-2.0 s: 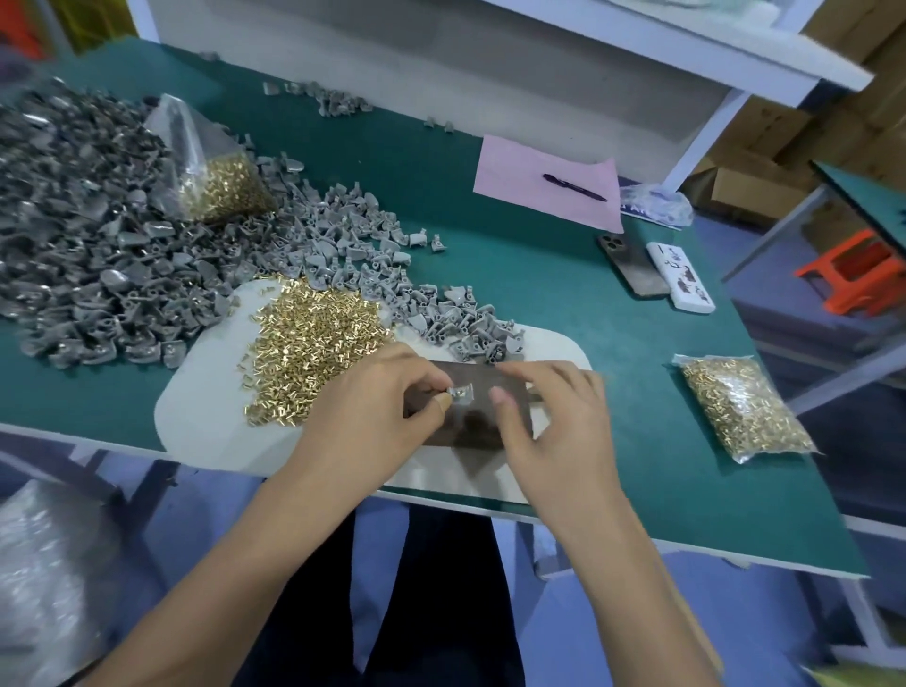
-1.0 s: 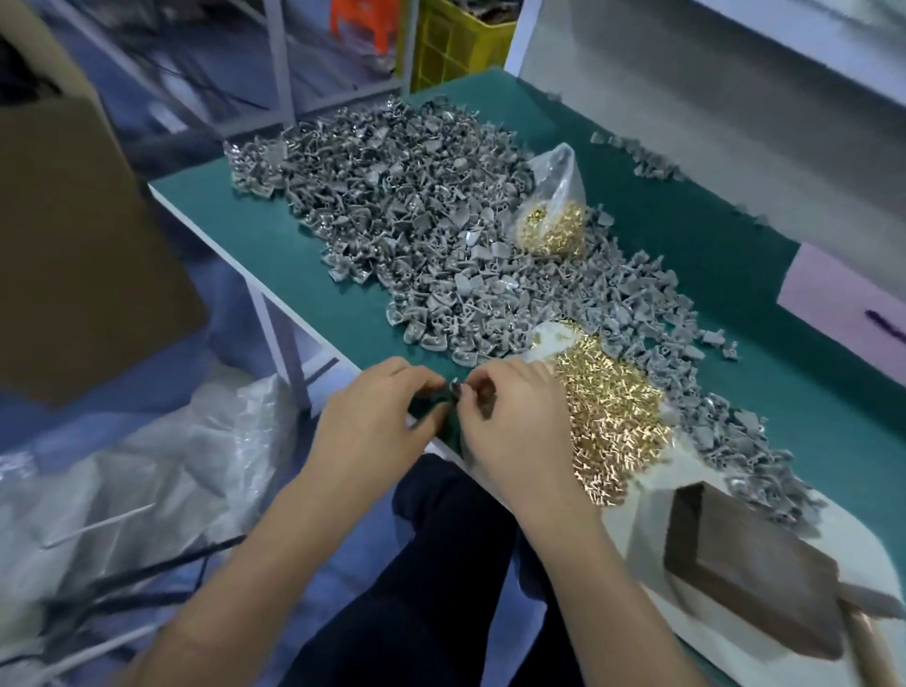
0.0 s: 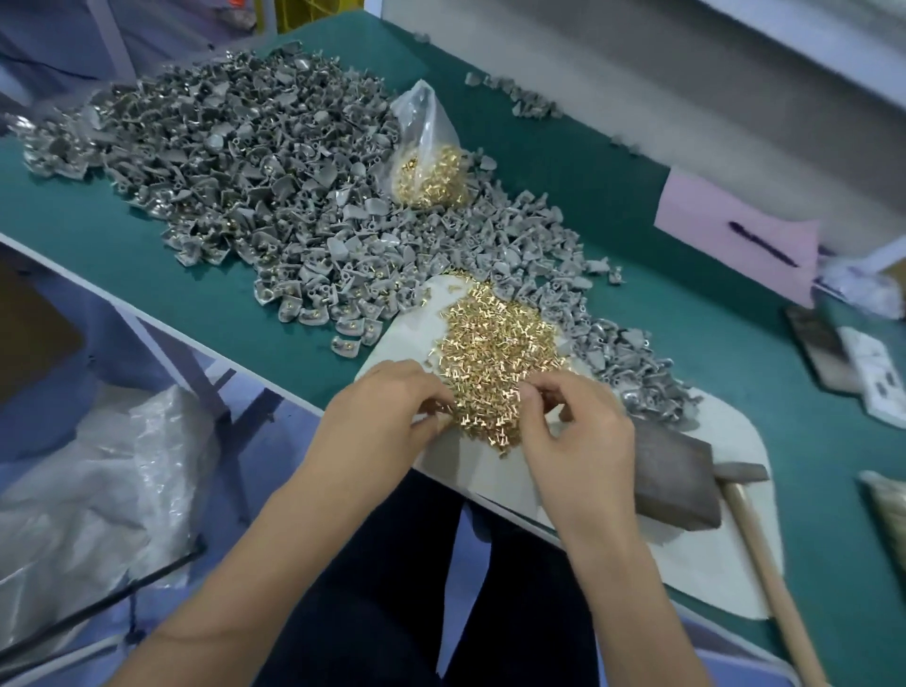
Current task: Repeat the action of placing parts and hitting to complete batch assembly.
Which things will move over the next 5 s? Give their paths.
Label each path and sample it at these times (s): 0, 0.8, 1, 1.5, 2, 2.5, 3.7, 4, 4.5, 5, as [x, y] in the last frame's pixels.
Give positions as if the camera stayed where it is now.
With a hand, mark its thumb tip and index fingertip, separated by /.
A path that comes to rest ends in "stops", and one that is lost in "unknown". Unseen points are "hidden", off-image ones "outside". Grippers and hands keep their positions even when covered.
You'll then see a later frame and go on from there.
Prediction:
small grey plastic part: hidden hidden hidden hidden hidden [699, 405] [668, 469] [658, 463] [655, 456] [663, 467]
left hand: [451, 411]/[457, 394] [610, 436]/[615, 436] [655, 465]/[632, 443] [697, 430]/[706, 429] [702, 428]/[705, 408] [707, 415]/[714, 419] [655, 463]/[662, 448] [653, 460]/[657, 447] [651, 456]/[654, 445] [659, 459]/[655, 445]
right hand: [530, 390]/[522, 384] [608, 458]/[619, 431] [658, 478]/[657, 456] [768, 501]/[760, 496] [769, 506]/[766, 506] [753, 502]/[755, 504] [688, 476]/[686, 479] [670, 465]/[662, 466] [668, 464]/[664, 470] [710, 466]/[712, 459]

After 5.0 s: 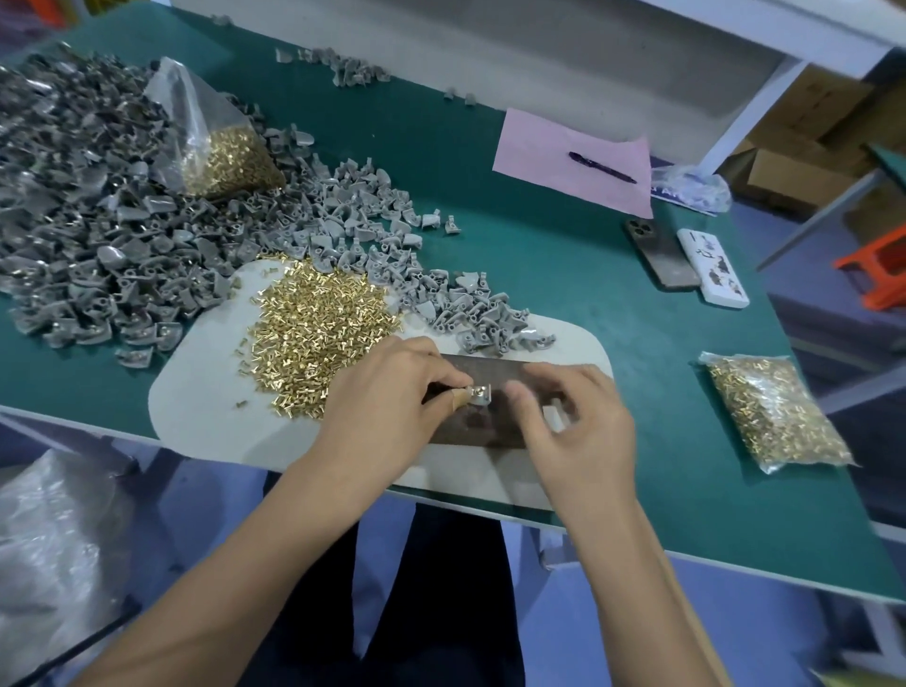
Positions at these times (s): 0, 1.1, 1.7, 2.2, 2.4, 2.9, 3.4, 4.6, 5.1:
wooden-handled hammer: [558, 414] [560, 368] [573, 372] [605, 396] [585, 409] [635, 507] stops
small grey plastic part: [480, 395] [484, 394] [484, 395] [484, 395] [482, 395] [351, 385] [176, 374] [164, 353] [164, 353]
left hand: [473, 388]/[470, 376] [476, 386]/[474, 377] [479, 381]/[477, 372] [479, 384]/[476, 373] [479, 384]/[474, 374] [328, 395]/[341, 385] [147, 386]/[148, 380] [243, 404]/[245, 392] [442, 367]/[443, 369]
right hand: [520, 383]/[524, 376] [573, 383]/[555, 393] [585, 389]/[572, 406] [612, 424]/[610, 413] [587, 413]/[591, 402] [358, 392]/[350, 380] [240, 379]/[241, 371] [282, 367]/[291, 361] [561, 386]/[558, 370]

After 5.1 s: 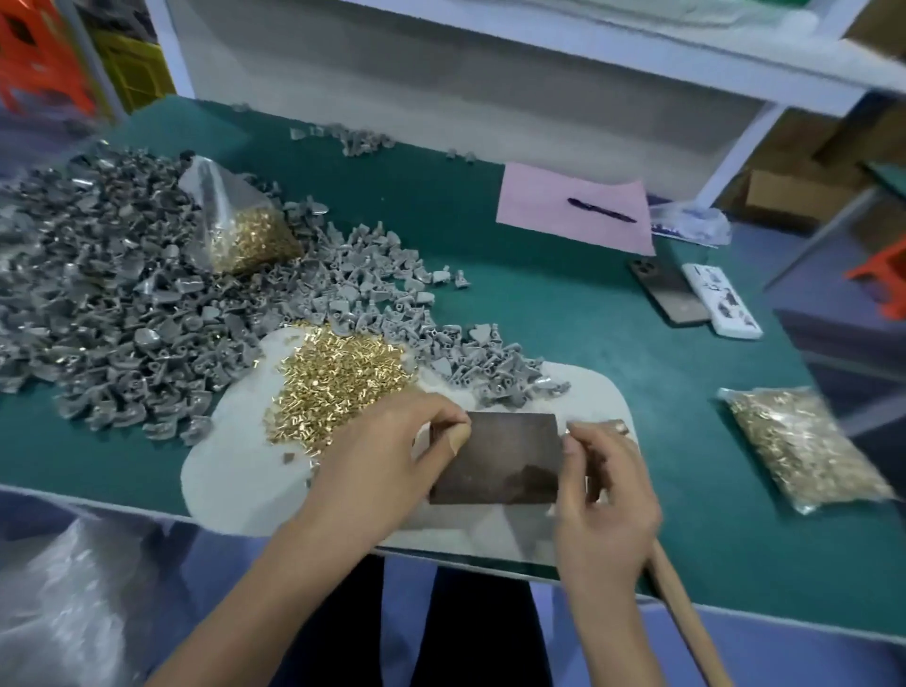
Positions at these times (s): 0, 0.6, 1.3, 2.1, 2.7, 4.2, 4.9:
wooden-handled hammer: [665, 574] [665, 574] [665, 574] [665, 574] [665, 574] [619, 468] [559, 442]
small grey plastic part: hidden hidden [486, 445] [489, 445] [490, 450] [506, 444] [506, 441]
left hand: [460, 430]/[462, 432] [519, 384]/[530, 381] [495, 461]/[487, 443] [478, 457]/[490, 443] [486, 452]/[489, 446] [494, 435]/[496, 435] [496, 433]/[494, 431]
right hand: [580, 441]/[575, 425] [602, 446]/[593, 438] [566, 448]/[562, 454] [498, 441]/[500, 445] [503, 442]/[500, 449] [620, 466]/[630, 469] [574, 431]/[559, 419]

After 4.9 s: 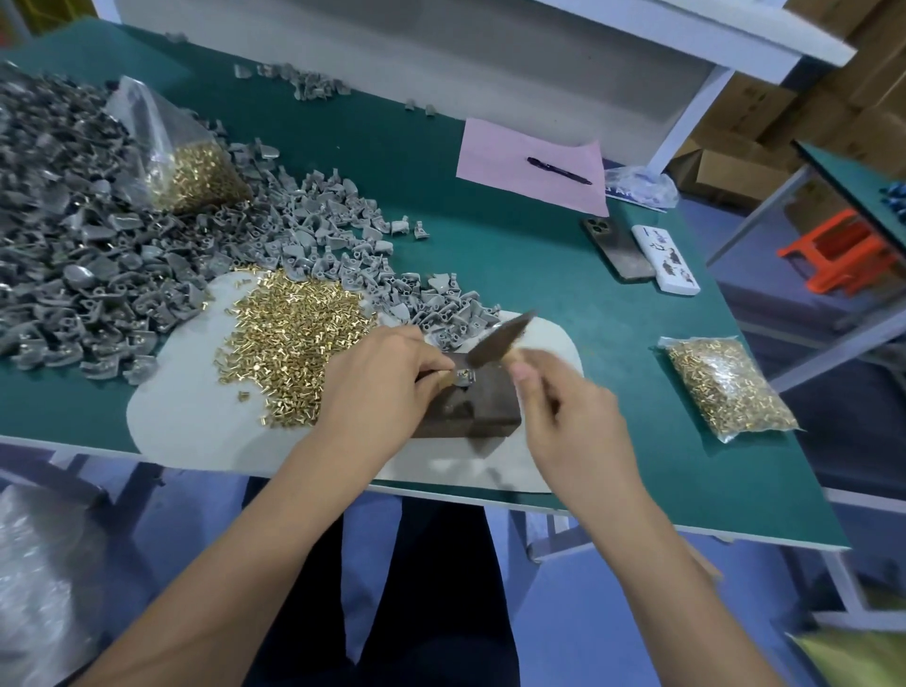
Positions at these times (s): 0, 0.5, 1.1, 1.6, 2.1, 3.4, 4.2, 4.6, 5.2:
wooden-handled hammer: [511, 357] [544, 340] [534, 351] [564, 345] [584, 395] [622, 481] stops
small grey plastic part: [464, 377] [463, 376] [462, 376] [461, 378] [462, 376] [145, 371] [132, 360] stops
left hand: [455, 369]/[453, 368] [454, 372]/[455, 362] [456, 371]/[455, 360] [451, 371]/[451, 364] [450, 371]/[450, 367] [133, 393]/[124, 376] [257, 419]/[282, 381] [302, 369]/[294, 337] [494, 348]/[479, 344]
right hand: [527, 360]/[514, 352] [550, 358]/[539, 341] [538, 363]/[530, 344] [564, 361]/[553, 337] [596, 416]/[582, 375] [144, 363]/[140, 365] [307, 350]/[304, 352] [354, 343]/[349, 346] [479, 382]/[485, 365]

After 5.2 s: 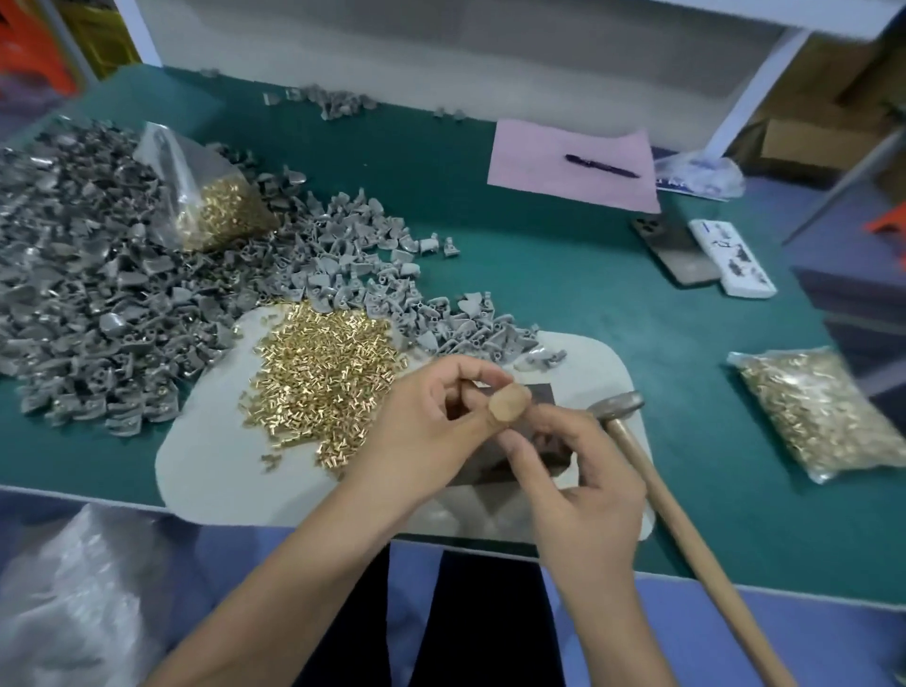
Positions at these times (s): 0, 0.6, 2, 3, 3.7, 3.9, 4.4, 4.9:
wooden-handled hammer: [677, 521] [677, 521] [677, 521] [677, 521] [677, 521] [677, 521] [634, 448] [598, 408]
small grey plastic part: hidden hidden [470, 406] [475, 442] [473, 443] [473, 444] [492, 441] [501, 431]
left hand: [526, 394]/[510, 385] [546, 356]/[550, 330] [474, 430]/[477, 380] [464, 444]/[474, 435] [466, 441]/[477, 429] [468, 441]/[479, 431] [480, 435]/[484, 432] [492, 426]/[487, 422]
right hand: [510, 433]/[517, 413] [612, 430]/[613, 426] [576, 437]/[576, 439] [488, 447]/[482, 447] [484, 444]/[482, 448] [485, 447]/[484, 450] [604, 433]/[626, 414] [615, 420]/[594, 434]

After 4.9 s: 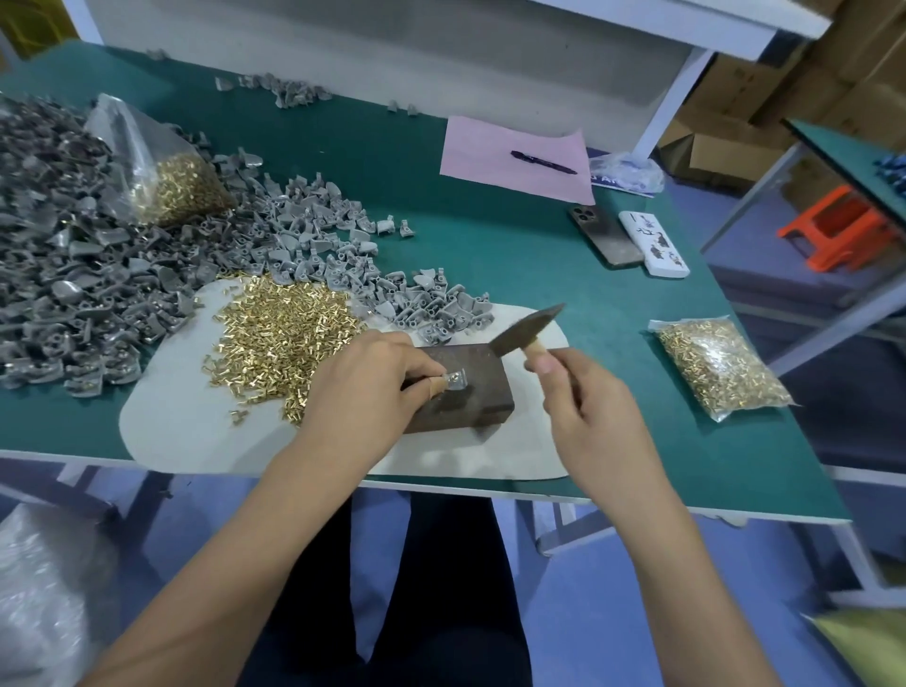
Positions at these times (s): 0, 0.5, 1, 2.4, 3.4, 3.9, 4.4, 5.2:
wooden-handled hammer: [535, 350] [502, 353] [491, 359] [568, 424] stops
small grey plastic part: [454, 380] [456, 378] [453, 380] [164, 404] hidden hidden hidden hidden
left hand: [447, 376]/[442, 372] [443, 378]/[443, 364] [443, 374]/[443, 365] [156, 414]/[158, 402] [139, 367]/[146, 351] [233, 399]/[245, 384] [256, 375]/[265, 367] [370, 301]/[368, 295]
right hand: [548, 356]/[533, 376] [521, 357]/[506, 366] [508, 365]/[501, 381] [179, 400]/[171, 395] [182, 321]/[176, 316] [270, 363]/[267, 345] [301, 337]/[298, 336] [428, 330]/[428, 332]

